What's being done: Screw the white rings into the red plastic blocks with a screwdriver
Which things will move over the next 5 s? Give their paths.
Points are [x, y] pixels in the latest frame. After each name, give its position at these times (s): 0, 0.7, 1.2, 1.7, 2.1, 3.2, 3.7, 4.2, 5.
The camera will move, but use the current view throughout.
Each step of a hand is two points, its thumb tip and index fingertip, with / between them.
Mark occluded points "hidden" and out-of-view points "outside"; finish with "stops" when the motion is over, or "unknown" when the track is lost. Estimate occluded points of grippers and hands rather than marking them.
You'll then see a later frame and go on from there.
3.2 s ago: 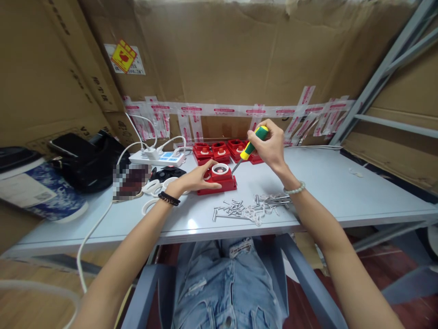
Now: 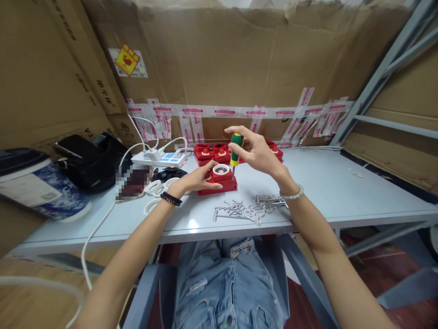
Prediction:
green and yellow screwdriver: [235, 154] [231, 154] [231, 150] [233, 155] [243, 159] [235, 153] [234, 155] [232, 154] [236, 155]
right hand: [232, 144]/[225, 134] [218, 142]/[220, 138] [224, 134]/[224, 132] [225, 143]/[225, 143] [237, 147]/[238, 145] [230, 138]/[224, 135] [223, 139]/[223, 138] [222, 140]/[227, 138] [224, 142]/[229, 139]

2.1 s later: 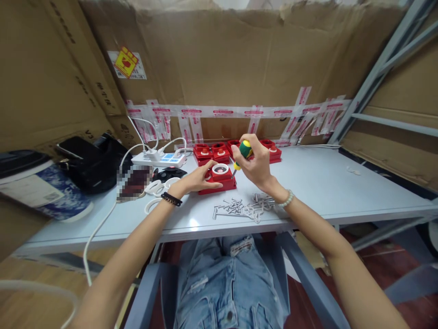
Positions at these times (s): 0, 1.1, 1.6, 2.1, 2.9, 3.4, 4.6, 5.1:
green and yellow screwdriver: [241, 158] [233, 152] [232, 154] [231, 153] [234, 154] [237, 157] [234, 152] [234, 153]
right hand: [235, 146]/[236, 144] [227, 137]/[223, 135] [221, 138]/[221, 138] [220, 140]/[225, 138] [222, 141]/[227, 139] [232, 154]/[226, 148] [231, 143]/[224, 130] [223, 144]/[231, 139]

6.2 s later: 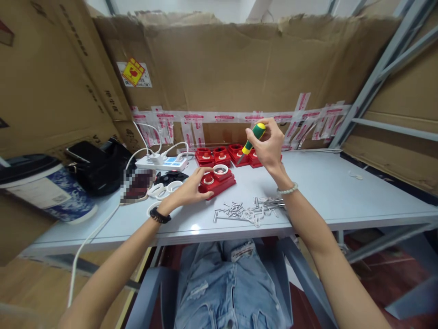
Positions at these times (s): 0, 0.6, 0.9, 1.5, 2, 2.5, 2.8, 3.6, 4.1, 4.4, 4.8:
green and yellow screwdriver: [250, 143] [246, 160] [239, 170] [235, 173] [239, 168] [247, 150] [247, 151] [247, 153] [246, 153] [244, 154] [237, 155]
left hand: [214, 192]/[215, 171] [226, 183]/[226, 167] [223, 185]/[225, 165] [223, 191]/[224, 167] stops
right hand: [248, 130]/[255, 127] [239, 147]/[247, 144] [233, 157]/[239, 154] [229, 160]/[235, 158] [232, 155]/[240, 151] [244, 134]/[253, 134] [244, 136]/[252, 136] [244, 138]/[253, 137] [243, 138]/[252, 137] [239, 141]/[247, 139] [228, 142]/[234, 142]

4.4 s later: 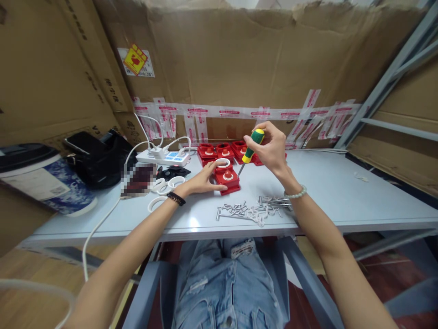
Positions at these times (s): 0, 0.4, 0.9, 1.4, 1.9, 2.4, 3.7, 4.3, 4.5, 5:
green and yellow screwdriver: [250, 152] [243, 152] [240, 153] [242, 153] [242, 153] [243, 155] [242, 153] [241, 154] [244, 155] [239, 154]
left hand: [226, 189]/[228, 164] [226, 189]/[228, 164] [227, 189]/[229, 164] [227, 184]/[228, 164] [227, 185]/[229, 165] [227, 182]/[226, 158] [246, 161]/[238, 158] [245, 162]/[240, 160] [244, 163]/[243, 159] [244, 161]/[240, 157]
right hand: [246, 137]/[254, 136] [234, 138]/[240, 139] [230, 136]/[233, 139] [240, 138]/[235, 133] [239, 137]/[231, 130] [235, 139]/[239, 137] [234, 140]/[240, 139] [235, 143]/[237, 135] stops

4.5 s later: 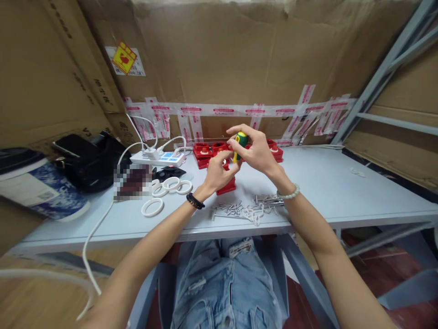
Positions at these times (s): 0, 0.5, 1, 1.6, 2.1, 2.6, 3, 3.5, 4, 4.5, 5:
left hand: [238, 162]/[238, 158] [238, 160]/[234, 156] [238, 160]/[232, 155] [241, 161]/[232, 159] [240, 161]/[233, 158] [237, 160]/[236, 159] [239, 162]/[234, 159] [239, 162]/[234, 161] [237, 160]/[233, 160] [235, 160]/[231, 161] [230, 181]/[230, 157]
right hand: [230, 141]/[226, 135] [229, 141]/[227, 132] [224, 143]/[229, 131] [223, 144]/[226, 138] [222, 144]/[231, 137] [231, 145]/[230, 134] [226, 140]/[237, 134] [224, 134]/[234, 132] [227, 145]/[225, 137] [222, 141]/[224, 136] [222, 138]/[226, 136]

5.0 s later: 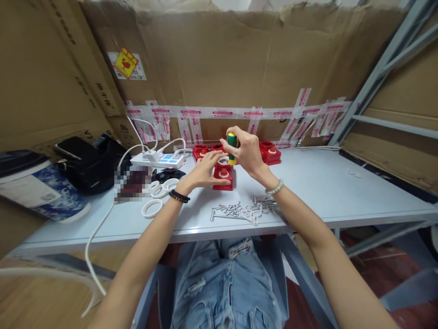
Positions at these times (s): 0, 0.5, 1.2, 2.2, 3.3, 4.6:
green and yellow screwdriver: [232, 154] [238, 152] [246, 150] [239, 164] [233, 158] [217, 156]
left hand: [229, 182]/[230, 159] [219, 180]/[224, 165] [225, 186]/[223, 169] [222, 189]/[224, 168] [217, 187]/[220, 168] [223, 165]/[219, 161]
right hand: [222, 140]/[225, 138] [231, 137]/[235, 137] [242, 132]/[245, 133] [231, 148]/[234, 149] [231, 140]/[235, 141] [205, 143]/[207, 137]

